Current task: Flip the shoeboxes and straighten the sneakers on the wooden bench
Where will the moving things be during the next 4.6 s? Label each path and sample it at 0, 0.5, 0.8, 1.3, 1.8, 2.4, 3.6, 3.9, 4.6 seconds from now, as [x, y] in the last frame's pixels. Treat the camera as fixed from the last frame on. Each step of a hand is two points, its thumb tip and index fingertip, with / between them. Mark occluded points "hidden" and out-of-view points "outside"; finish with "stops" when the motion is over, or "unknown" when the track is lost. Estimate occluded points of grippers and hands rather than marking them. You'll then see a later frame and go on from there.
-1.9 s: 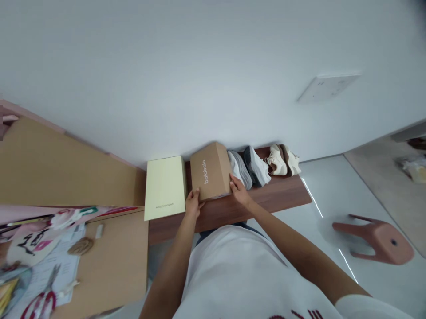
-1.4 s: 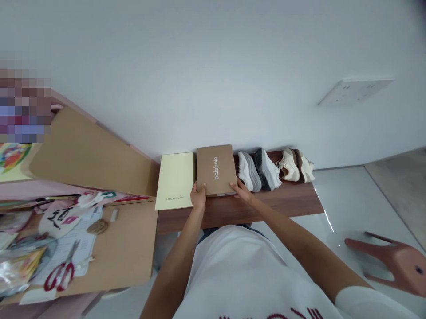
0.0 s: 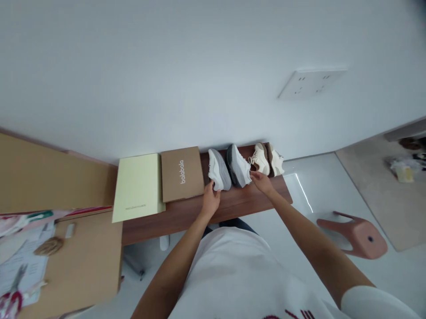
white sneaker with gray sole: [239, 166] [238, 166] [237, 165] [237, 165] [232, 164] [230, 165] stops
small cream sneaker: [260, 159] [260, 159] [260, 159] [260, 159] [260, 159] [260, 159] [260, 159] [256, 158] [251, 157]
small cream sneaker: [276, 161] [276, 161] [276, 161] [276, 161] [276, 161] [276, 161] [273, 160] [273, 158] [266, 156]
right hand: [250, 177]/[249, 174] [247, 185]/[247, 180] [246, 183]/[248, 181] [242, 185]/[243, 182] [234, 185]/[235, 185] [232, 185]/[232, 183] [276, 176]/[278, 173] [276, 172]/[277, 171] [268, 171]/[267, 169]

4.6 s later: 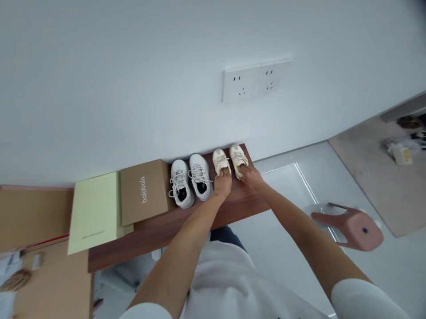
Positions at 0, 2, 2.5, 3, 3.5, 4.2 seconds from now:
pale yellow shoebox: [96, 212] [96, 212] [96, 212] [100, 213] [83, 223] [85, 219]
left hand: [227, 180]/[228, 173] [156, 249]/[161, 253] [76, 260]/[85, 266] [76, 239]/[92, 234] [32, 280]/[54, 262] [102, 267]/[102, 248]
right hand: [241, 178]/[240, 175] [208, 227]/[207, 222] [159, 244]/[160, 239] [114, 236]/[119, 236] [106, 241]/[110, 241] [96, 242]/[104, 235]

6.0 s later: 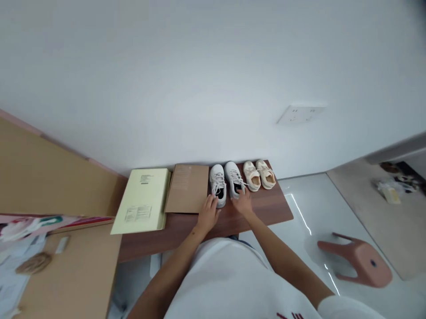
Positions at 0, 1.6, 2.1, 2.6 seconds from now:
small cream sneaker: [252, 175] [261, 177] [261, 182] [261, 182]
small cream sneaker: [266, 174] [281, 175] [274, 179] [274, 179]
left hand: [218, 211]/[218, 198] [261, 186]/[260, 185] [265, 202]/[262, 195] [188, 236]/[187, 229]
right hand: [233, 197]/[235, 191] [286, 183]/[282, 186] unknown

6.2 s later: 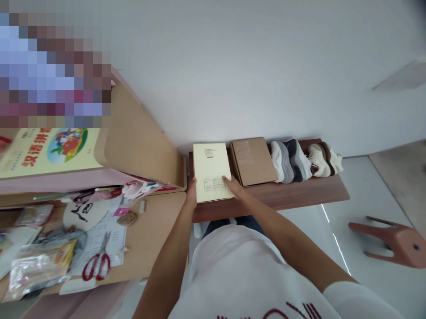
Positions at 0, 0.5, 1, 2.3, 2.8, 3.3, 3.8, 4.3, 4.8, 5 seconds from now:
right hand: [222, 175]/[221, 175] [221, 182]/[227, 174] [209, 188]/[220, 173] [232, 189]/[235, 175] [233, 189]/[230, 179] [219, 195]/[224, 179] [219, 189]/[221, 181] [218, 183]/[220, 177] [240, 183]/[241, 173] [260, 167]/[260, 161]

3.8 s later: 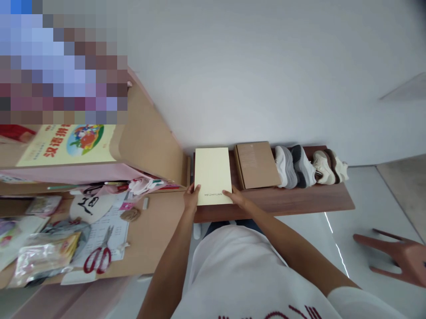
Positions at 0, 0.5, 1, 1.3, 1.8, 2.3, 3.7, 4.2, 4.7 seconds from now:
left hand: [199, 184]/[196, 182] [199, 180]/[197, 179] [207, 176]/[198, 172] [239, 171]/[231, 165] [239, 169]/[236, 169] [241, 171]/[239, 169] [256, 181]/[248, 176] [248, 177]/[250, 177] [245, 186]/[245, 188]
right hand: [222, 190]/[224, 182] [221, 184]/[224, 178] [243, 185]/[244, 175] [263, 171]/[264, 164] [266, 170]/[273, 160] [269, 170]/[275, 161] unknown

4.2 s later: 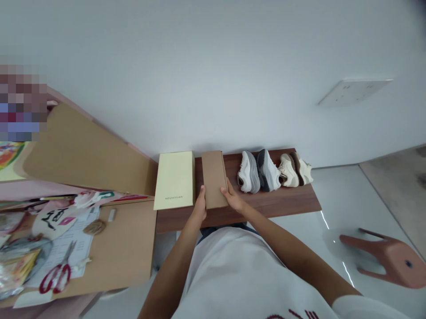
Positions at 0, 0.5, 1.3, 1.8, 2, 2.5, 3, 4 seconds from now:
brown balabala shoebox: [214, 178] [224, 177] [216, 177] [215, 176] [215, 175] [213, 173] stops
left hand: [204, 186]/[211, 185] [210, 193]/[212, 196] [201, 195]/[202, 191] [203, 195]/[197, 189] [204, 194]/[194, 189] [207, 192]/[194, 186] [232, 190]/[224, 178] unknown
right hand: [221, 187]/[225, 177] [239, 185]/[238, 175] unknown

